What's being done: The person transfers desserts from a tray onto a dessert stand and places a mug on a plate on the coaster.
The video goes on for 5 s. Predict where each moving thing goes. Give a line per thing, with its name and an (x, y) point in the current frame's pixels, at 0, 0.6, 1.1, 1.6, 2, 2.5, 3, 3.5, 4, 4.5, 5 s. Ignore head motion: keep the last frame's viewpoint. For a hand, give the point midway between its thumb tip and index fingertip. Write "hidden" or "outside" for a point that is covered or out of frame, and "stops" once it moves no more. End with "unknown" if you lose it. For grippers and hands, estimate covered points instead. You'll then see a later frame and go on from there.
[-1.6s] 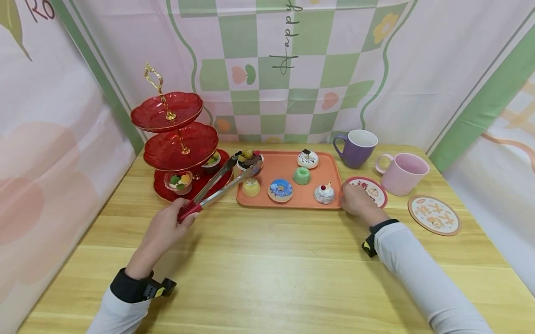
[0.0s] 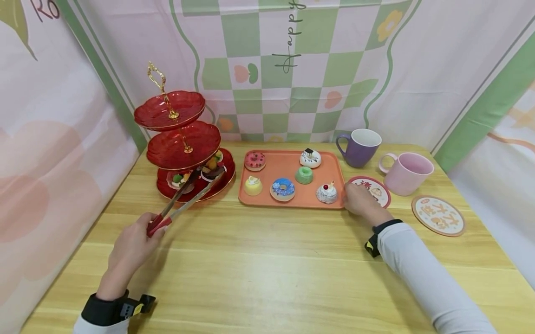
metal tongs with red handle: (181, 202) (179, 205) (179, 206) (177, 208) (175, 210) (177, 212) (185, 212) (202, 206) (219, 204) (233, 203) (242, 203)
left hand: (167, 226) (166, 229) (167, 229) (165, 232) (162, 238) (163, 240) (172, 239) (184, 234) (200, 228) (213, 226) (223, 224)

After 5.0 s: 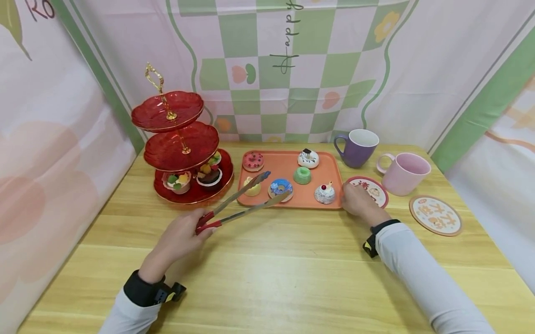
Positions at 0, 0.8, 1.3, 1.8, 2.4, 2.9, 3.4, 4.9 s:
metal tongs with red handle: (240, 203) (249, 200) (251, 201) (251, 201) (248, 195) (236, 187) (222, 176) (200, 164)
blue frosted donut: (280, 189) (280, 189) (280, 189) (282, 188) (280, 180) (269, 167) (253, 150) (230, 131)
left hand: (221, 224) (233, 220) (233, 222) (234, 221) (231, 215) (220, 209) (209, 199) (189, 190)

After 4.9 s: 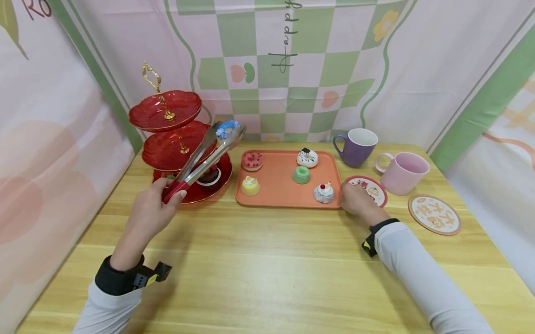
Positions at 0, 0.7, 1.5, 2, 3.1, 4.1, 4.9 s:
metal tongs with red handle: (198, 164) (184, 161) (179, 160) (179, 160) (181, 154) (191, 151) (211, 156)
blue frosted donut: (228, 131) (210, 131) (199, 133) (199, 133) (200, 136) stops
left hand: (187, 190) (173, 188) (167, 191) (168, 192) (171, 182) (178, 175) (199, 179)

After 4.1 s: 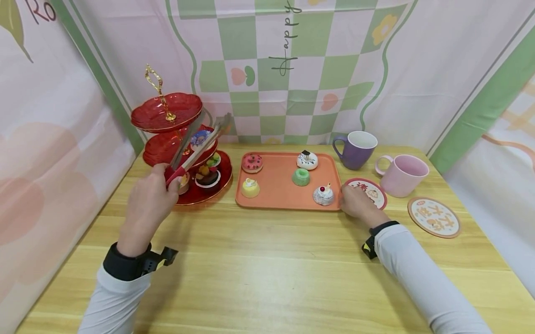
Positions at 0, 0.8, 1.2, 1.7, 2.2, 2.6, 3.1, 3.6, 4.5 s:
metal tongs with red handle: (191, 152) (211, 157) (216, 162) (225, 172) (230, 176) stops
left hand: (179, 175) (199, 180) (202, 183) (212, 191) (219, 193) stops

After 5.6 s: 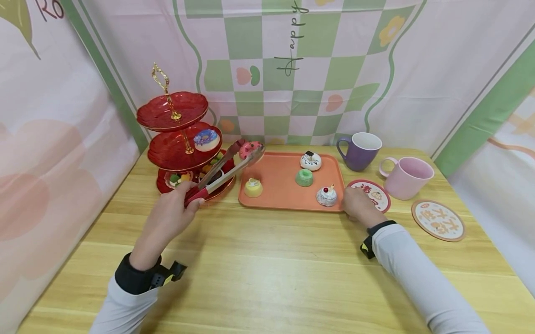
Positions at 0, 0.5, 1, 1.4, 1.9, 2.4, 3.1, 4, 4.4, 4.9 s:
metal tongs with red handle: (221, 173) (205, 170) (182, 171) (164, 176) (142, 184) (132, 182) (135, 181) (136, 183) (143, 186) (165, 182)
pink frosted donut: (250, 150) (237, 142) (215, 139) (197, 143) (176, 150) (164, 148) (168, 151) stops
left hand: (207, 195) (190, 193) (167, 195) (149, 201) (126, 211) (117, 209) (120, 208) (121, 211) (126, 215) (148, 209)

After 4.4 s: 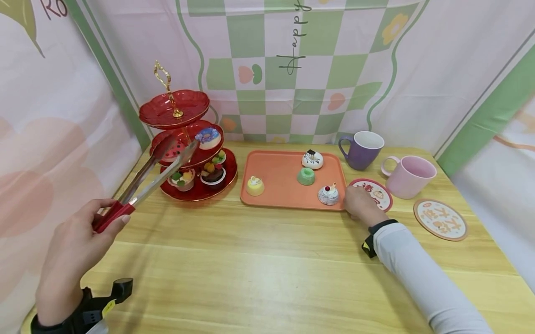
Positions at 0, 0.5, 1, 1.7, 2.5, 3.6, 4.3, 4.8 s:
metal tongs with red handle: (145, 184) (167, 180) (188, 178) (210, 171) (230, 172) (264, 176) (277, 174) (284, 174)
left hand: (129, 212) (150, 206) (172, 202) (195, 194) (216, 192) (249, 194) (265, 190) (273, 189)

